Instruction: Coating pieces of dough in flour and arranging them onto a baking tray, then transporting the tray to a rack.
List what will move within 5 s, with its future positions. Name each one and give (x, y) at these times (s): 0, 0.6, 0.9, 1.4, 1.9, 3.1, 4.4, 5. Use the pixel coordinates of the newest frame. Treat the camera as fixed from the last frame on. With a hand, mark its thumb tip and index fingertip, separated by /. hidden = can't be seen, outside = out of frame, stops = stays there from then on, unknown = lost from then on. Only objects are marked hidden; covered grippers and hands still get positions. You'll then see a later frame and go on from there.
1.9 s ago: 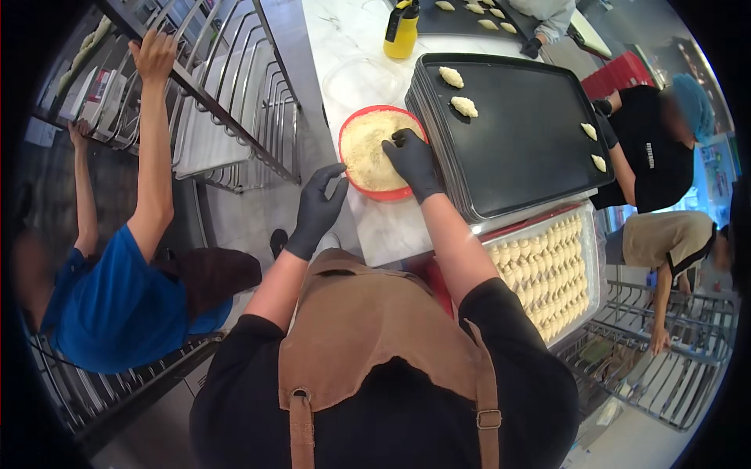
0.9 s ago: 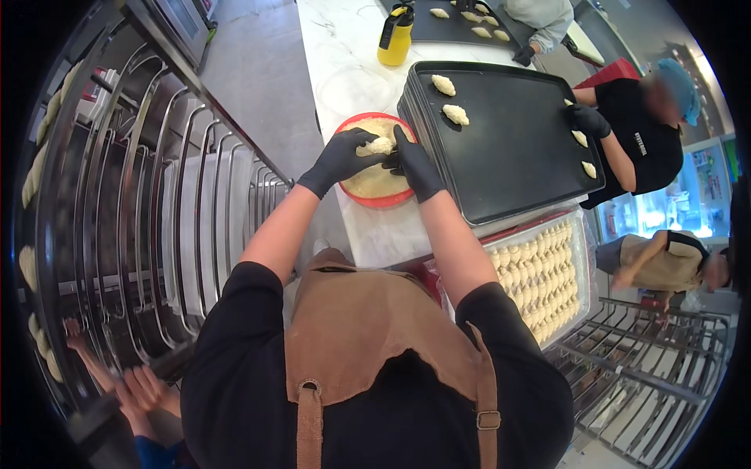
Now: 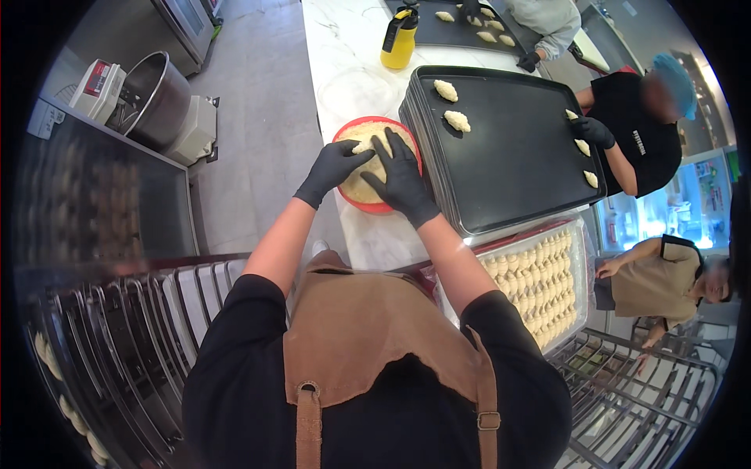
small croissant-shaped dough piece: (363, 147) (370, 153) (375, 165) (383, 156) (380, 153) (468, 158) (486, 154) (486, 154)
left hand: (370, 153)/(360, 147) (367, 168)/(369, 148) (372, 175)/(375, 153) (373, 168)/(381, 151) (368, 165)/(387, 149) (357, 159)/(367, 147) (366, 165)/(381, 154) (368, 165)/(381, 154)
right hand: (366, 171)/(379, 135) (374, 172)/(383, 144) (381, 176)/(383, 150) (379, 171)/(392, 149) (373, 168)/(389, 150) (466, 167)/(482, 153) (476, 279)/(485, 268) (478, 281)/(481, 276)

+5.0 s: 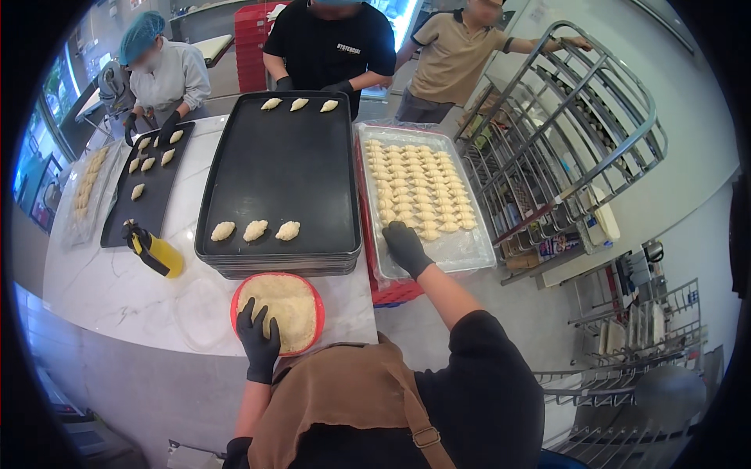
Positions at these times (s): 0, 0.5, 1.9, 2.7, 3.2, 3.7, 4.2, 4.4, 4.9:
small croissant-shaped dough piece: hidden (405, 231) (290, 277) (314, 260) (307, 266) (303, 270) (290, 271) (282, 274) (279, 279)
left hand: (272, 321)/(265, 308) (271, 317)/(264, 304) (251, 303)/(246, 289) (291, 306)/(288, 290) (297, 313)/(292, 288) (279, 327)/(269, 285) (297, 308)/(291, 289) (278, 307)/(276, 292) (252, 290)/(250, 282)
right hand: (392, 241)/(388, 237) (401, 235)/(406, 225) (288, 284)/(288, 273) (323, 253)/(312, 253) (317, 257)/(306, 259) (314, 263)/(303, 263) (294, 265)/(290, 265) (282, 273)/(282, 268) (280, 316)/(267, 292)

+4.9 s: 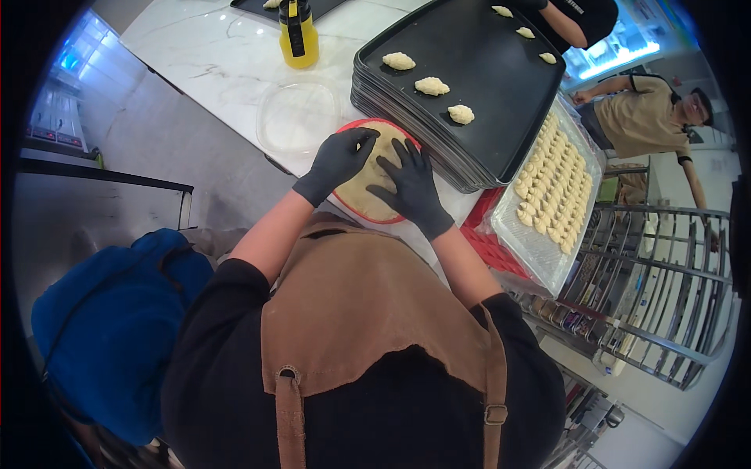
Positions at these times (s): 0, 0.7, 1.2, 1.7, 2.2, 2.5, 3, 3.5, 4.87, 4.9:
small croissant-shaped dough piece: (401, 154) (392, 156) (397, 159) (384, 163) (377, 162) (379, 172) (420, 167) (487, 140) stops
left hand: (369, 143)/(373, 135) (361, 148)/(369, 132) (381, 174)/(384, 132) (386, 178)/(384, 158) (380, 176)/(375, 157) (377, 186)/(381, 166) (392, 187)/(400, 163) (370, 173)/(374, 154) stops
right hand: (374, 186)/(381, 157) (388, 162)/(390, 153) (407, 150)/(395, 152) (396, 159)/(399, 149) (378, 183)/(401, 146) (389, 188)/(390, 158) (422, 181)/(427, 156) (483, 148)/(488, 130) (507, 210)/(516, 216) (506, 210)/(515, 217)

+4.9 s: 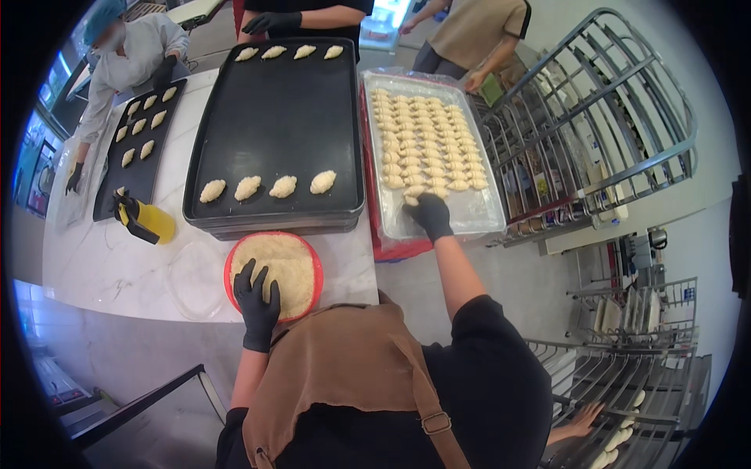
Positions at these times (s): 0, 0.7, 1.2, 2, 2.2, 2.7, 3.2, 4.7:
small croissant-shaped dough piece: (412, 200) (354, 241) (280, 252) (295, 245) (289, 251) (290, 247) hidden (273, 270)
left hand: (270, 285)/(263, 269) (291, 280)/(287, 267) (297, 271)/(290, 269) (296, 278)/(285, 255) (291, 279)/(280, 259) (293, 279)/(275, 256) (245, 267)/(245, 259) (242, 265)/(244, 258)
right hand: (403, 206)/(417, 202) (357, 245)/(346, 240) (289, 247)/(275, 246) (298, 242)/(294, 242) (291, 246)/(286, 246) (296, 248)/(292, 243) (283, 296)/(270, 270) (283, 279)/(272, 273)

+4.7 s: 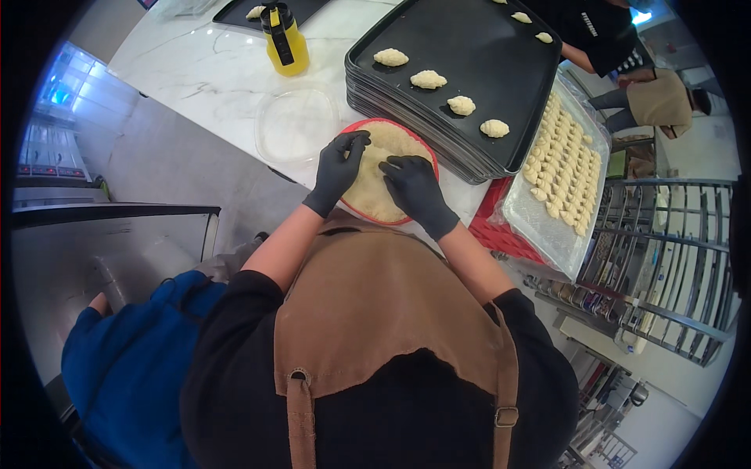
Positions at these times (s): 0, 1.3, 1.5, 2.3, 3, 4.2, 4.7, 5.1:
small croissant-shaped dough piece: (385, 166) (380, 170) (379, 169) (391, 175) (422, 31) (416, 29) stops
left hand: (360, 141)/(365, 136) (382, 181)/(377, 163) (380, 181)/(375, 164) (379, 171)/(379, 159) (377, 181)/(379, 163) (368, 177)/(372, 162) (365, 174)/(370, 161) (410, 196)/(417, 163)
right hand: (388, 181)/(383, 168) (385, 190)/(395, 151) (387, 193)/(403, 152) (395, 189)/(394, 170) (421, 39)/(421, 27) (541, 215)/(544, 203) (547, 213)/(546, 204) (565, 219)/(563, 218)

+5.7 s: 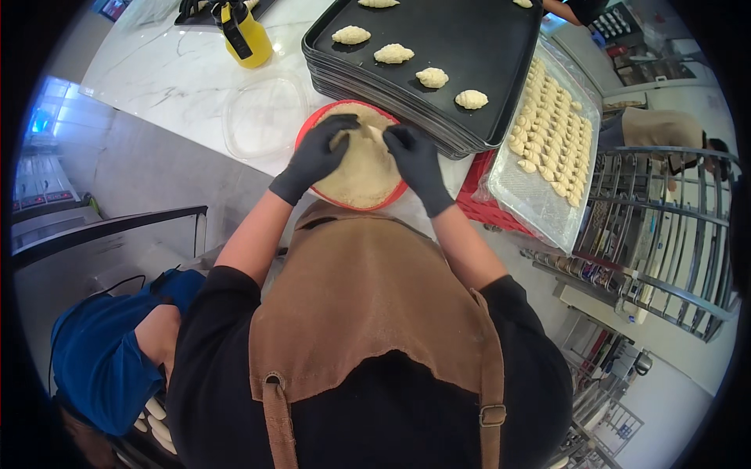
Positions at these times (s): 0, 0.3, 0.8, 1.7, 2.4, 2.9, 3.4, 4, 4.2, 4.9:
small croissant-shaped dough piece: (377, 135) (367, 154) (367, 152) (360, 154) (368, 150) (323, 125) (325, 135) (345, 143) (348, 145) (360, 145)
left hand: (346, 140)/(355, 124) (325, 127)/(332, 116) (329, 131)/(336, 120) (324, 145)/(334, 130) (357, 169)/(359, 137) (325, 141)/(318, 119) (326, 150)/(322, 129) (347, 160)/(344, 136) (348, 160)/(346, 137) (350, 159)/(354, 128)
right hand: (385, 138)/(385, 135) (363, 175)/(365, 146) (365, 175)/(364, 152) (359, 165)/(359, 150) (376, 136)/(365, 145) (348, 176)/(337, 139) (371, 146)/(364, 133) (357, 131)/(347, 120) (369, 145)/(360, 127) (369, 156)/(366, 133)

